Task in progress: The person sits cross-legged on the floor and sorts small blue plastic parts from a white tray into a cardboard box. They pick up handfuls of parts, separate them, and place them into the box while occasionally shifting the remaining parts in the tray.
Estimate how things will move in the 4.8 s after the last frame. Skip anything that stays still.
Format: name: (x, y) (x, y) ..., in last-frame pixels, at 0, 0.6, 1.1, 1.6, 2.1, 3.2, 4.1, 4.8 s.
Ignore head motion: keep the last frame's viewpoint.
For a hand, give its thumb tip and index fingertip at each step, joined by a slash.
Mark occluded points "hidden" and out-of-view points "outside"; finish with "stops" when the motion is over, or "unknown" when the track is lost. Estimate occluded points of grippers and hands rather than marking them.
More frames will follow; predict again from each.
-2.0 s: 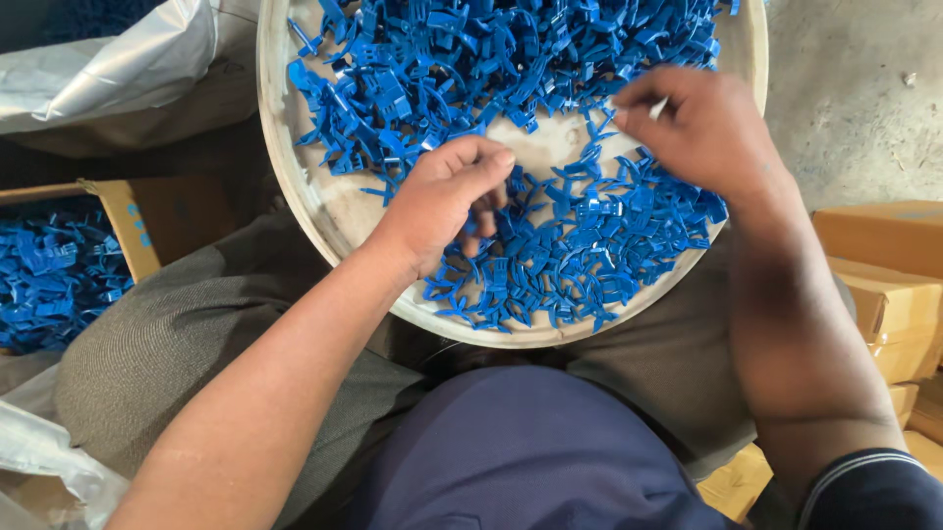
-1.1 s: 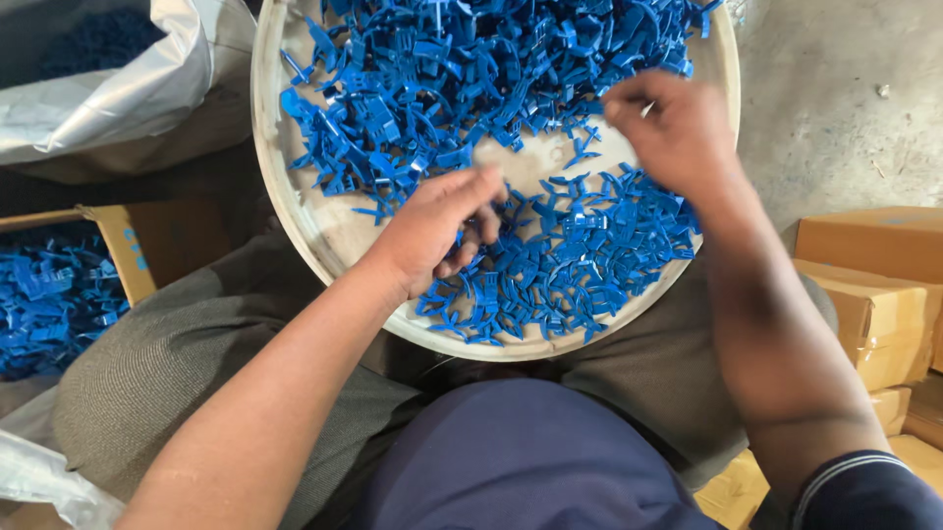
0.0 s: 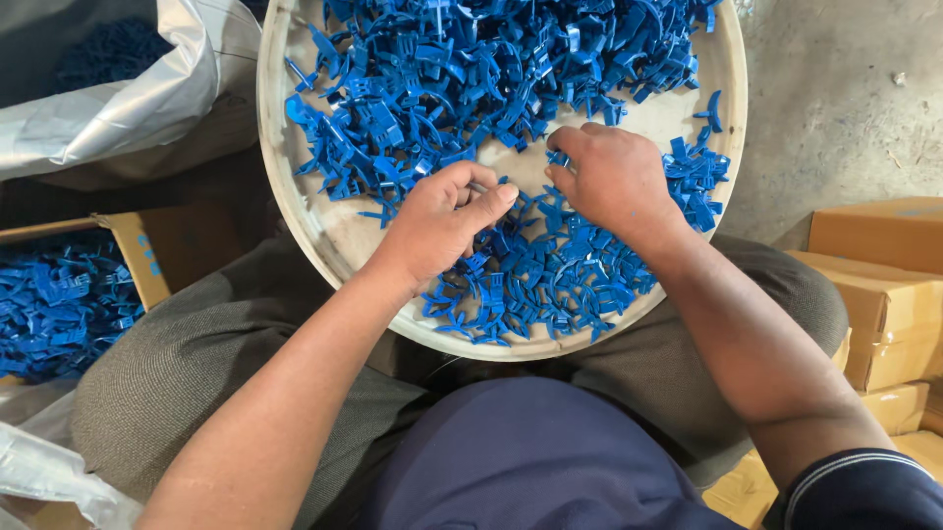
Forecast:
handful of blue plastic parts: hidden (473, 232) (487, 240) (478, 225) (491, 237) (489, 236) (404, 181) (432, 209)
left hand: (509, 192)/(502, 196) (493, 170)/(504, 188) (513, 204)/(505, 213) (479, 158)/(501, 196) (504, 202)/(511, 201) (509, 197)/(506, 201) (404, 124)/(407, 128) (454, 166)/(456, 174)
right hand: (549, 171)/(557, 144) (574, 157)/(571, 141) (549, 145)/(562, 131) (555, 209)/(550, 194) (568, 159)/(576, 150) (628, 166)/(638, 160) (504, 229)/(486, 211) (520, 203)/(525, 189)

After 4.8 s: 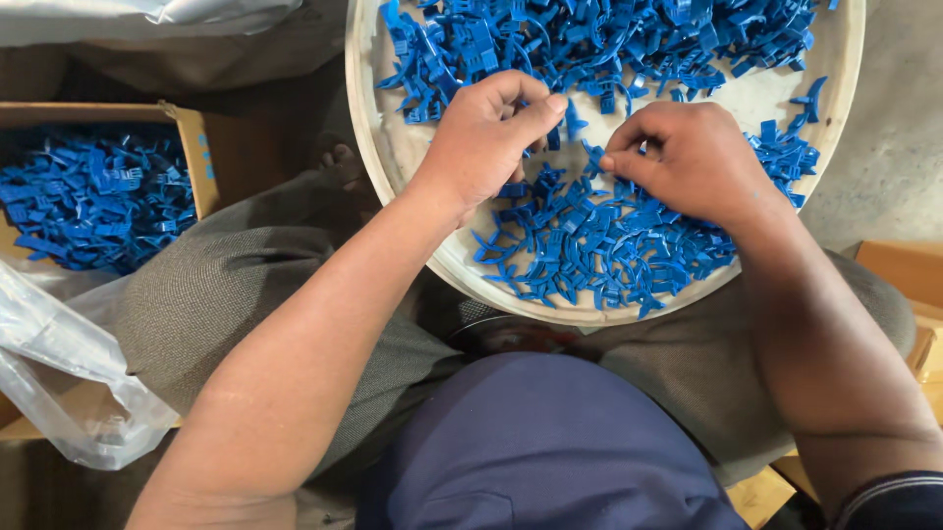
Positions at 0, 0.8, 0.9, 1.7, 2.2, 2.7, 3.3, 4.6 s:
handful of blue plastic parts: (528, 144) (544, 143) (535, 150) (540, 158) (539, 162) (537, 165) (546, 155) (514, 139)
left hand: (566, 99)/(560, 113) (577, 103)/(565, 119) (575, 98)/(565, 120) (581, 111)/(568, 131) (576, 94)/(568, 144) (574, 127)/(568, 142) (581, 109)/(571, 135) (548, 66)/(550, 92)
right hand: (611, 162)/(619, 148) (575, 183)/(575, 173) (588, 171)/(587, 159) (571, 188)/(567, 180) (593, 174)/(596, 149) (585, 181)/(590, 178) (579, 200)/(586, 190) (580, 150)/(594, 107)

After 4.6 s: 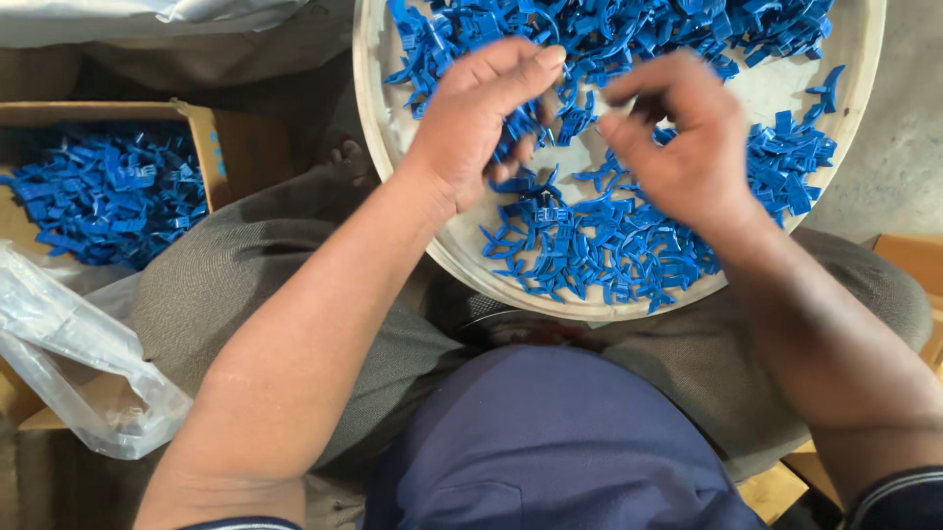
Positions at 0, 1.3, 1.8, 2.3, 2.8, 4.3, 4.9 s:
handful of blue plastic parts: (517, 127) (424, 173) (435, 185) (455, 182) (440, 184) (465, 178) (465, 181)
left hand: (549, 56)/(551, 83) (410, 126)/(414, 139) (423, 134)/(428, 145) (449, 143)/(452, 153) (421, 126)/(438, 144) (460, 127)/(468, 139) (459, 129)/(468, 139)
right hand: (580, 138)/(593, 97) (535, 175)/(539, 161) (511, 213)/(493, 185) (514, 197)/(516, 179) (493, 190)/(514, 179) (516, 172)/(520, 147) (547, 182)/(551, 166)

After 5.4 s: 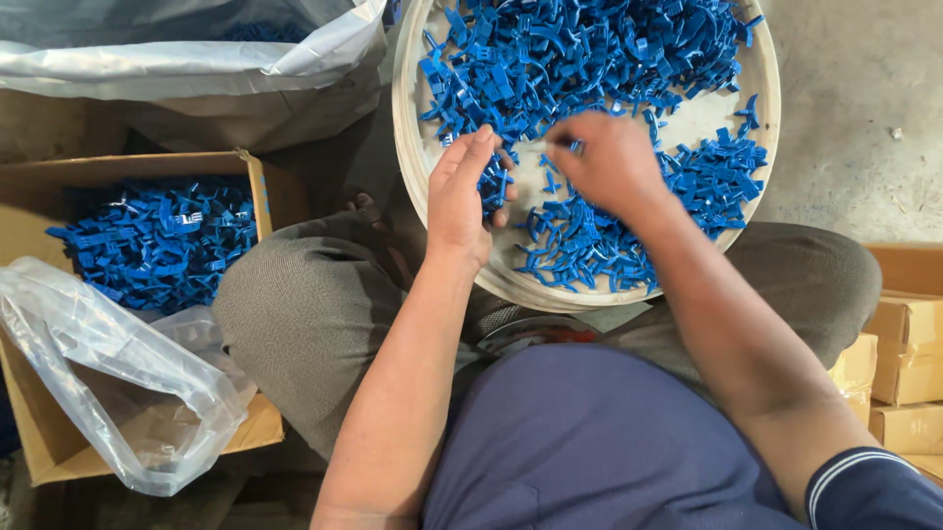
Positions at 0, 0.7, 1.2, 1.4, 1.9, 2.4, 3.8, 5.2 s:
handful of blue plastic parts: (492, 180) (493, 175) (520, 177) (507, 179) (497, 176) (503, 179) (464, 174) (520, 218)
left hand: (483, 131)/(496, 143) (494, 140)/(492, 136) (521, 140)/(517, 135) (498, 132)/(507, 144) (483, 133)/(498, 131) (491, 136)/(507, 147) (423, 131)/(459, 137) (543, 176)/(545, 176)
right hand: (545, 153)/(546, 139) (605, 125)/(581, 140) (554, 196)/(574, 186) (562, 162)/(584, 162) (578, 125)/(583, 106) (602, 169)/(613, 163) (533, 151)/(526, 133) (571, 172)/(552, 168)

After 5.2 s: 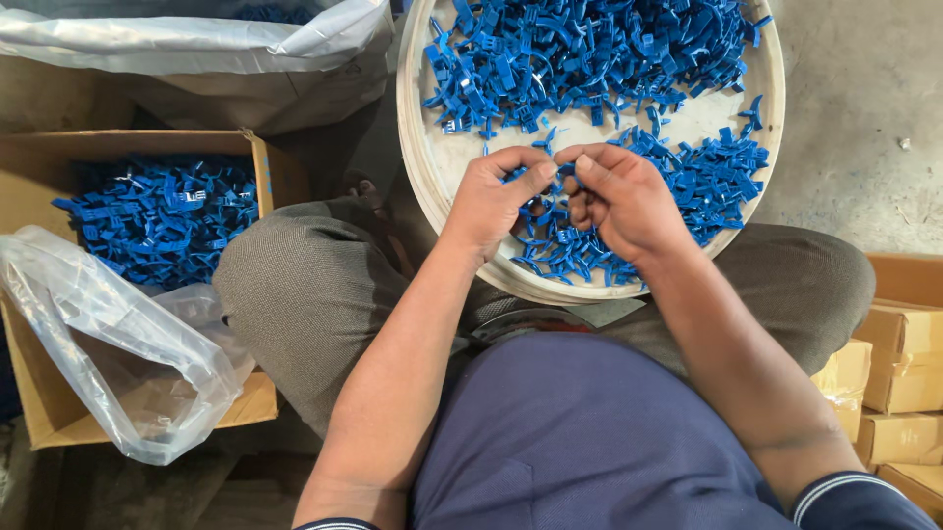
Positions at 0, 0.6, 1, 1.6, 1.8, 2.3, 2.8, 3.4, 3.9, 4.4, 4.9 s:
handful of blue plastic parts: (528, 209) outside hidden hidden hidden hidden hidden hidden hidden hidden hidden
small bunch of blue plastic parts: hidden hidden hidden hidden hidden hidden hidden (491, 181) (481, 178) (514, 181) (455, 141)
left hand: (552, 166)/(555, 167) outside (344, 36)/outside (503, 191)/(508, 141) (501, 182)/(508, 149) (500, 154)/(489, 152) (536, 213)/(505, 212) (493, 177)/(493, 152) (490, 132)/(492, 137) (492, 128)/(518, 153) (461, 83)/(455, 86)
right hand: (581, 164)/(562, 159) (608, 196)/(606, 185) (590, 181)/(588, 166) (536, 152)/(527, 142) (541, 155)/(537, 140) (556, 169)/(546, 139) (547, 185)/(531, 162) (553, 168)/(552, 151) (534, 179)/(546, 158) (531, 195)/(532, 159) (529, 240)/(531, 233)

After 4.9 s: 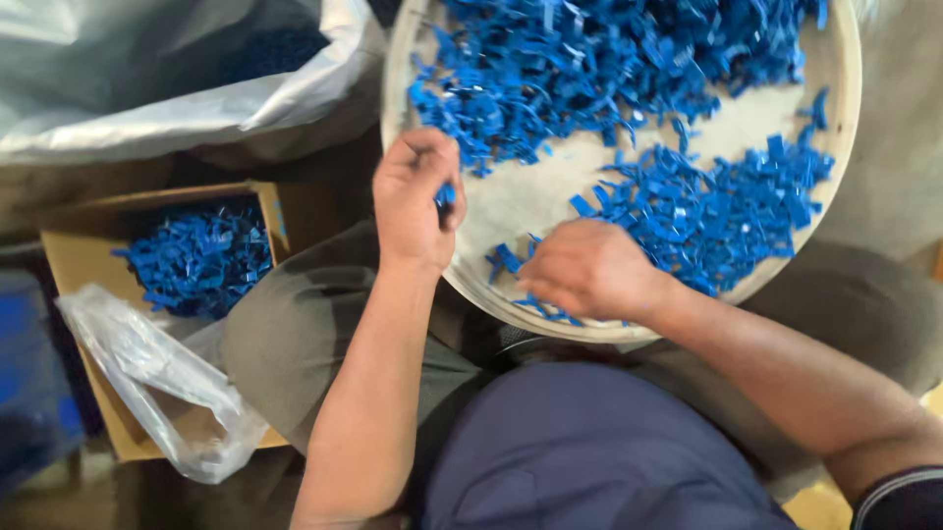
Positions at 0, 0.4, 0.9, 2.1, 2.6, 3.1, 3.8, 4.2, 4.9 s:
small bunch of blue plastic parts: (445, 196) (389, 203) (375, 183) hidden hidden hidden hidden hidden hidden
small bunch of blue plastic parts: hidden hidden hidden hidden hidden (557, 275) (514, 281) (506, 266) (474, 250)
left hand: (444, 142)/(440, 143) (357, 154)/(368, 148) (389, 153)/(371, 146) (561, 300)/(548, 284) (538, 237)/(537, 229) (572, 266)/(576, 266) (516, 236)/(520, 232) (509, 230)/(505, 237) (478, 221)/(477, 223)
right hand: (530, 283)/(532, 275) (471, 217)/(450, 169) (568, 290)/(566, 277) (627, 246)/(623, 240) (565, 215)/(581, 209) (573, 279)/(575, 275) (592, 280)/(602, 260) (532, 187)/(551, 169) (513, 210)/(535, 190)

